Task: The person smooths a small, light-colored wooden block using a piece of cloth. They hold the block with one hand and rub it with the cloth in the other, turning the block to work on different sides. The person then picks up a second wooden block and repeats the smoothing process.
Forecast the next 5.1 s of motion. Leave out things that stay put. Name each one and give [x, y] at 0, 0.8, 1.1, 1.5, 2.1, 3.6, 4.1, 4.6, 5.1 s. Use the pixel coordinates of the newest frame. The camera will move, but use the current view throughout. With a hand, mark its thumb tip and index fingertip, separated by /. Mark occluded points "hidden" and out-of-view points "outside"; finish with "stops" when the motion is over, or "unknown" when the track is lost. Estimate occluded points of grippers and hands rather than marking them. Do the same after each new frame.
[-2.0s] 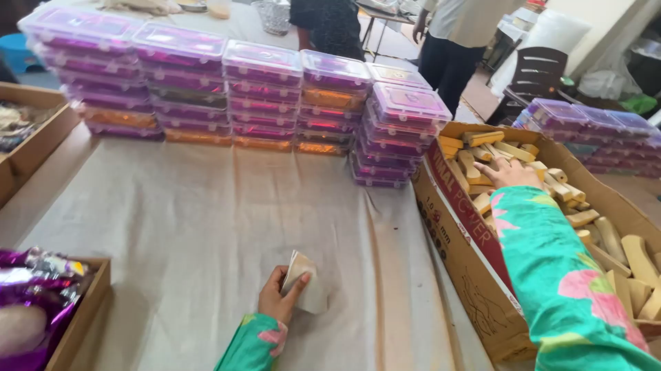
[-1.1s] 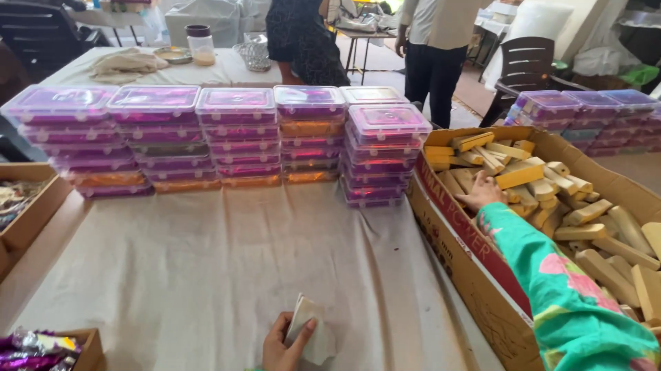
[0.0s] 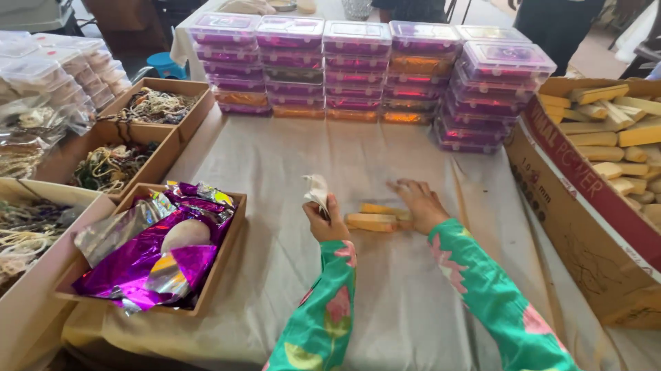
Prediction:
small folded white cloth: [317, 193] [456, 195] [429, 197] [395, 205] [397, 212] [425, 206] [412, 205] [415, 206] [392, 212]
light wooden block with a dark crack: [371, 222] [379, 212] [392, 207] [404, 205] [405, 210] [406, 216] [405, 212] stops
light wooden block: [384, 211] [388, 182] stops
left hand: [330, 196]/[323, 202] [362, 219]/[359, 194] [388, 213]/[376, 202] [384, 226]/[379, 191] [384, 224]/[372, 187] [396, 234]/[384, 187] [393, 227]/[380, 182] stops
right hand: [388, 230]/[383, 192] [475, 198]/[477, 189] [422, 198]/[438, 176] [399, 225]/[392, 209] [397, 225]/[398, 213] [426, 222]/[414, 205] [423, 219]/[406, 203] [422, 228]/[407, 210] [404, 231]/[386, 214]

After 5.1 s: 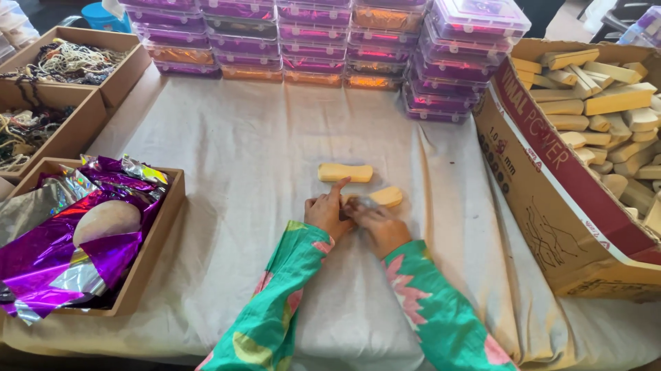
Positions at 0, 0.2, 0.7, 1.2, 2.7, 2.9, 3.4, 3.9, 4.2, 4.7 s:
small folded white cloth: [358, 204] [386, 191] [393, 189] [394, 188] [392, 190] [358, 203] [359, 203] [360, 203] [391, 191] [390, 191]
right hand: [372, 223]/[353, 207] [396, 211]/[378, 194] [404, 210]/[386, 191] [404, 211]/[387, 189] [401, 209]/[387, 191] [371, 222]/[357, 209] [373, 225]/[359, 215] [372, 223]/[357, 212] [401, 211]/[385, 191] [398, 212]/[385, 196]

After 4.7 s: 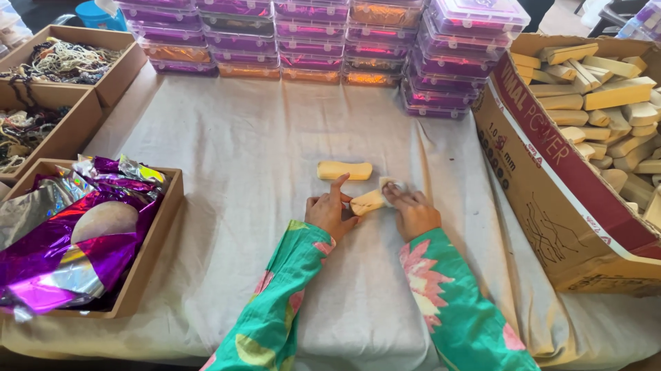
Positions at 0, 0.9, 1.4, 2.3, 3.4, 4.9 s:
small folded white cloth: [388, 189] [387, 188] [389, 187] [368, 193] [387, 188] [388, 189]
left hand: [359, 222]/[345, 176] [358, 221]/[347, 181] [361, 219]/[350, 199] stops
right hand: [396, 209]/[383, 194] [398, 207]/[382, 191] [397, 204]/[381, 186] [382, 216]/[364, 199] [396, 206]/[380, 190] [398, 206]/[382, 191]

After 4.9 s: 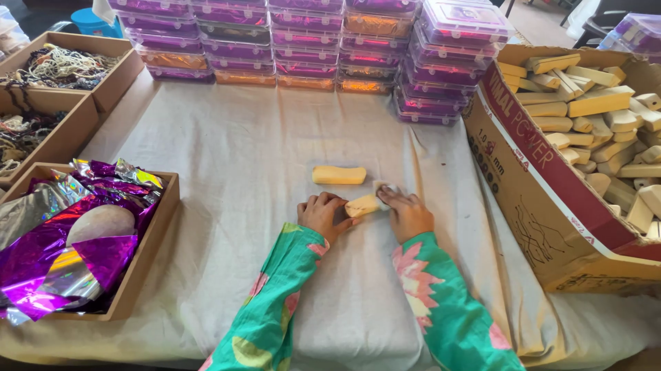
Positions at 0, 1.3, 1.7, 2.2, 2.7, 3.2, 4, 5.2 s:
small folded white cloth: [383, 193] [356, 204] [380, 200] [380, 200] [384, 193] [385, 192] [353, 208] [362, 201]
right hand: [392, 209]/[377, 195] [366, 221]/[352, 209] [387, 216]/[377, 206] [387, 214]/[375, 202] [389, 214]/[379, 201] [390, 211]/[378, 192] [365, 223]/[349, 210] [372, 221]/[355, 204]

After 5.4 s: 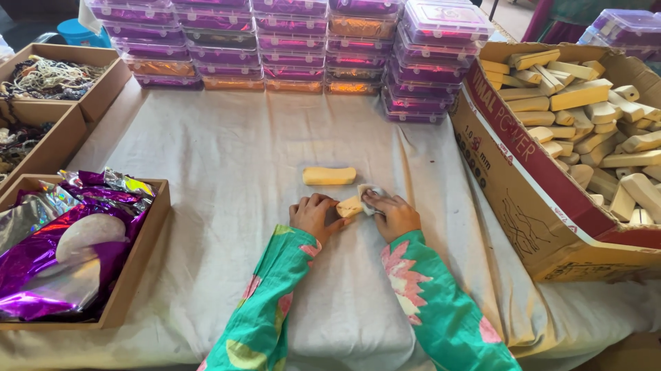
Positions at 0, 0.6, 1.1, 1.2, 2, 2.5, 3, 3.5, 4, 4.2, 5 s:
small folded white cloth: [369, 197] [368, 199] [357, 201] [343, 206] [373, 192] [371, 194] [375, 191] [373, 191] [372, 193] [352, 202] [380, 190]
right hand: [377, 215]/[362, 197] [374, 217]/[360, 201] [370, 220]/[355, 207] [358, 225]/[341, 210] [383, 212]/[366, 194] [379, 210]/[362, 195] [383, 209]/[368, 194] [384, 210]/[368, 192] [381, 211]/[365, 192] [362, 221]/[347, 206] [389, 206]/[372, 187]

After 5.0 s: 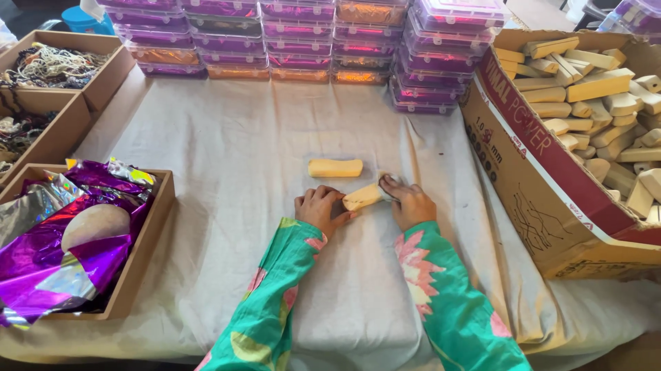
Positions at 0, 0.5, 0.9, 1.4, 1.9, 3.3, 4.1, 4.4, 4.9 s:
small folded white cloth: [386, 184] [386, 184] [353, 189] [363, 187] [374, 184] [361, 189] [351, 201] [373, 178] [402, 171]
left hand: [353, 216]/[342, 197] [353, 217]/[342, 197] [341, 213]/[339, 193] [357, 216]/[346, 198] [348, 219]/[344, 200] [344, 214]/[327, 171] [344, 214]/[333, 176] [345, 214]/[336, 176] [336, 208]/[339, 175]
right hand: [395, 201]/[378, 181] [393, 200]/[378, 182] [369, 212]/[351, 187] [377, 210]/[358, 187] [384, 203]/[367, 181] [382, 211]/[366, 193] [368, 214]/[346, 194] [389, 202]/[367, 181] [414, 193]/[397, 169]

